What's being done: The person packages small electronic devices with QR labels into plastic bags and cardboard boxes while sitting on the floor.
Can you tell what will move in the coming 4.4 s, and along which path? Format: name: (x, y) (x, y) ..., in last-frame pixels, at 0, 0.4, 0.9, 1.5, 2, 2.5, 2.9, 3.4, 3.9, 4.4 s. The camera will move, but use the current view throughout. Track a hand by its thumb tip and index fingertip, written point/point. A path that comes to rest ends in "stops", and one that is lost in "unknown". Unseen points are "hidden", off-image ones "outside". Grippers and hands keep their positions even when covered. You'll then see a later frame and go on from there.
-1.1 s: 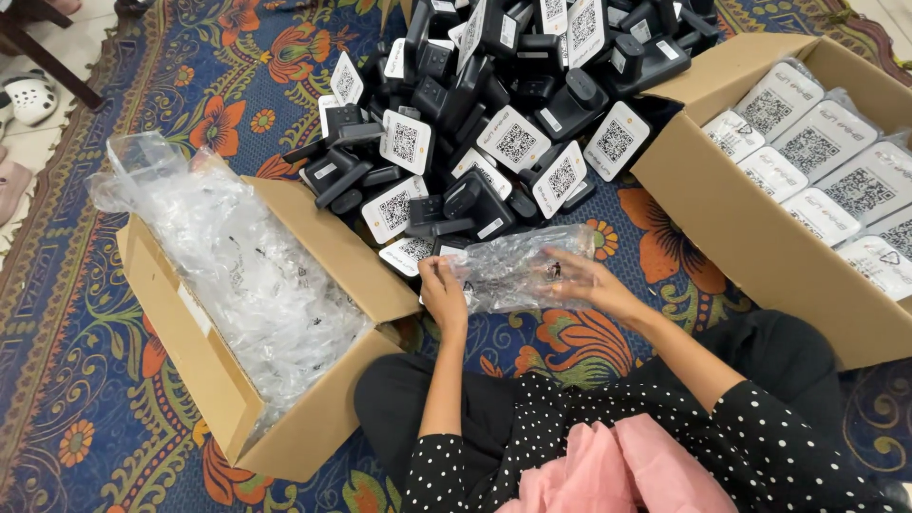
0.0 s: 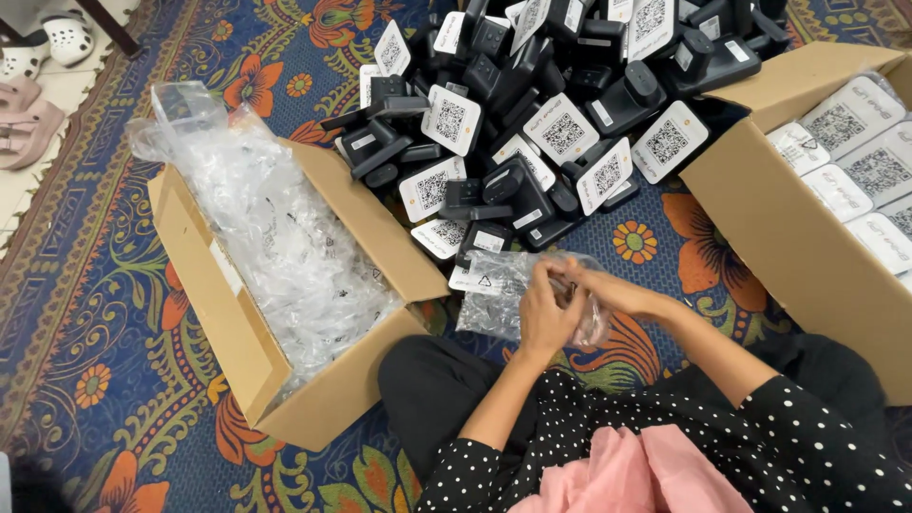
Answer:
clear plastic bag: (522, 296) (511, 282) (487, 258) (466, 234) (493, 244) (502, 273) (505, 280) (581, 272) (601, 241) (616, 257)
black device with white QR face: (484, 244) (484, 244) hidden hidden (555, 295) (570, 313) (605, 295) (699, 308) (648, 289) (637, 308)
left hand: (586, 283)/(561, 269) (554, 265)/(536, 258) (518, 251)/(485, 236) (440, 253)/(442, 252) (465, 245)/(471, 225) (514, 265)/(516, 233) (533, 281)/(541, 248) (602, 278)/(631, 244) (621, 267)/(662, 234) (658, 313)/(693, 282)
right hand: (572, 267)/(549, 260) (546, 239)/(529, 256) (519, 226)/(497, 233) (498, 242)/(499, 224) (555, 295)/(568, 272) (592, 354)/(573, 290) (618, 329)/(615, 299) (758, 317)/(674, 292) (707, 291)/(654, 285) (663, 338)/(651, 309)

